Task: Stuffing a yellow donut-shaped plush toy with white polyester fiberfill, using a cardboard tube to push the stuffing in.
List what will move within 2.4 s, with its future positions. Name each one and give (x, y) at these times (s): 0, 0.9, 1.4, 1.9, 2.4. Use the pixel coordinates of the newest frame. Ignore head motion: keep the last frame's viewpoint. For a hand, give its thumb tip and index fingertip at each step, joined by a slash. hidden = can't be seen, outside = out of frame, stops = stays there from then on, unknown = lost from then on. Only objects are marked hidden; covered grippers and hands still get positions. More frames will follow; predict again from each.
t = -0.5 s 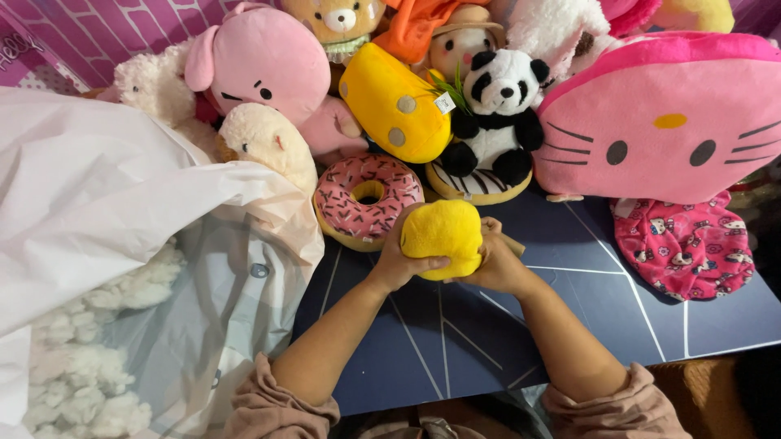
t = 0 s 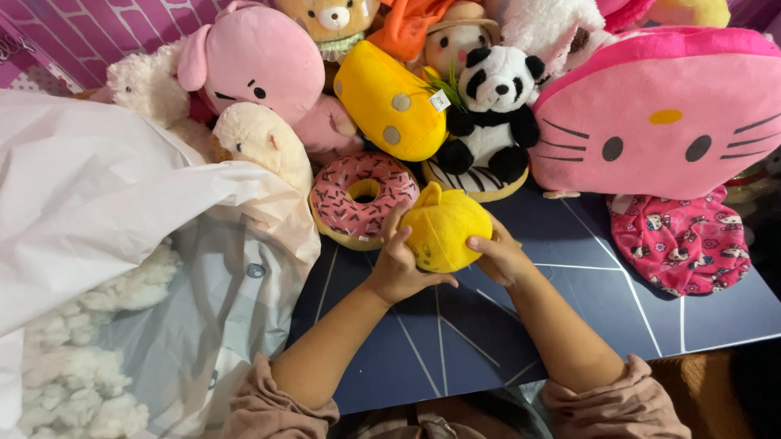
round yellow plush toy: (445, 229) (446, 225) (456, 235) (452, 248) (450, 247)
left hand: (458, 278)/(411, 225) (454, 262)/(419, 193) (442, 246)/(428, 200) (450, 262)/(422, 204) (451, 277)/(417, 197)
right hand: (463, 238)/(454, 215) (457, 265)/(469, 191) (470, 221)/(469, 206) (463, 246)/(459, 221) (468, 249)/(469, 194)

